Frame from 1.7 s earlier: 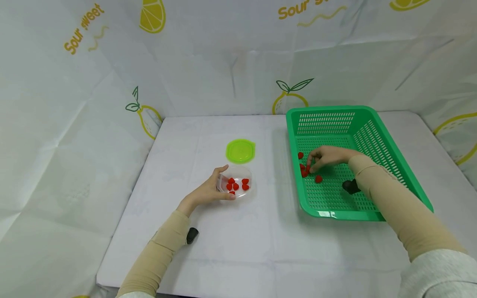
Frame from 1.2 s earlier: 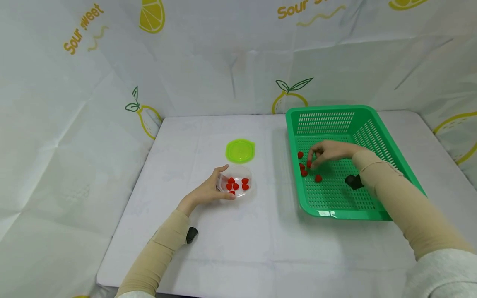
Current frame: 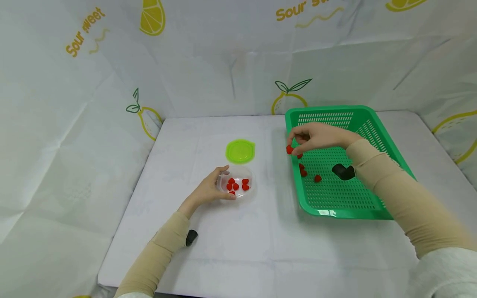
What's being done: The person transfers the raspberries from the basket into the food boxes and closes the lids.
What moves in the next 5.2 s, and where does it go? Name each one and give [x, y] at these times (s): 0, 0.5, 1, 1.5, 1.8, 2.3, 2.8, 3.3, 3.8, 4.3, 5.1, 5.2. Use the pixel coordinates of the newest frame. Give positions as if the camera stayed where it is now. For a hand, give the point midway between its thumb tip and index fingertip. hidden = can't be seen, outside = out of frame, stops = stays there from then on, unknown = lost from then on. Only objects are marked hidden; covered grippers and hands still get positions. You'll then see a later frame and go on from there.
red raspberry: [289, 150] [260, 149] [240, 161] [238, 170] [238, 174] [239, 176] stops
right hand: [298, 151] [266, 150] [246, 161] [243, 170] [243, 174] [244, 176] [245, 176] [245, 175] [250, 163] [274, 147] [315, 142] [315, 145]

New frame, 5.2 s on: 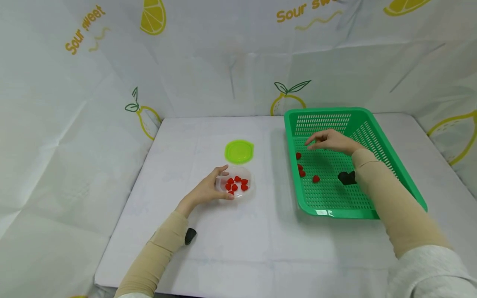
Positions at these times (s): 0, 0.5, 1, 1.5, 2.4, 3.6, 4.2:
red raspberry: [298, 156] [298, 156] [298, 155] [299, 155] [303, 153] [280, 132] [243, 137]
right hand: [314, 146] [307, 154] [304, 157] [304, 159] [309, 156] [287, 135] [249, 139]

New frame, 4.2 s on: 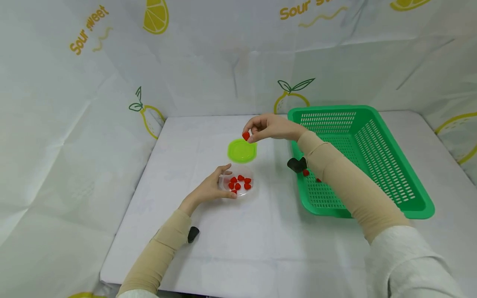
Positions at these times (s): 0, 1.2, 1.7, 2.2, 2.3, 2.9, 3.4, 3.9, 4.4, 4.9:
red raspberry: [246, 136] [236, 166] [239, 170] [241, 182] stops
right hand: [252, 138] [241, 167] [244, 172] [246, 174] [246, 174] [245, 173] [244, 166] [248, 153] [272, 141] [293, 137]

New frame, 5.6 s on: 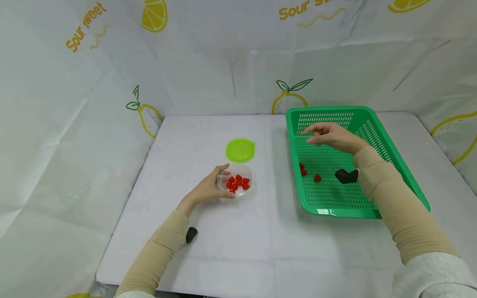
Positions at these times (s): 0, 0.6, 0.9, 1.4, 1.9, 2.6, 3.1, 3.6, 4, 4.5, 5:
red raspberry: [302, 166] [302, 166] [302, 166] [302, 166] [301, 166] [302, 161] [303, 156] [307, 149] [306, 144] [301, 141] [287, 139]
right hand: [312, 138] [311, 148] [309, 154] [308, 162] [307, 165] [308, 162] [310, 158] [314, 149] [316, 144] [310, 141] [295, 139]

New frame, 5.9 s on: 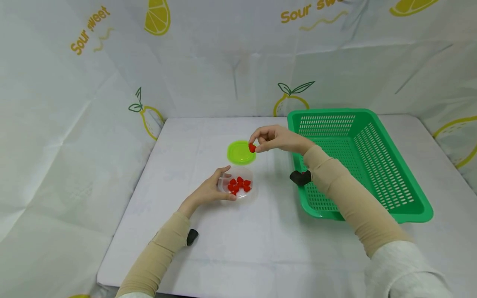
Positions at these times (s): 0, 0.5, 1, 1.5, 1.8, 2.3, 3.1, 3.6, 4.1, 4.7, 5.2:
red raspberry: [253, 148] [240, 160] [238, 174] [239, 180] [239, 182] stops
right hand: [259, 147] [246, 160] [244, 174] [245, 179] [246, 182] [248, 185] [248, 187] [246, 186] [248, 176] [275, 154] [308, 154]

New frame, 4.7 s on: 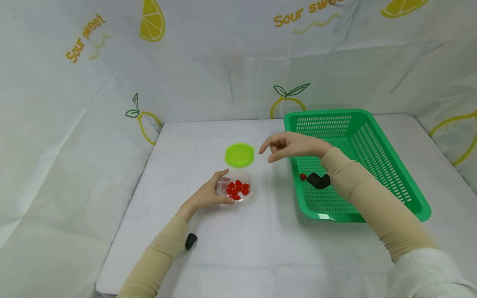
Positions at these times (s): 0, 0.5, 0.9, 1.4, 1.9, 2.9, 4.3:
red raspberry: [303, 177] [303, 177] [303, 177] [303, 177] [303, 176] [306, 167] [290, 143]
right hand: [271, 157] [304, 156] [310, 163] [311, 173] [309, 177] [313, 169] [298, 144]

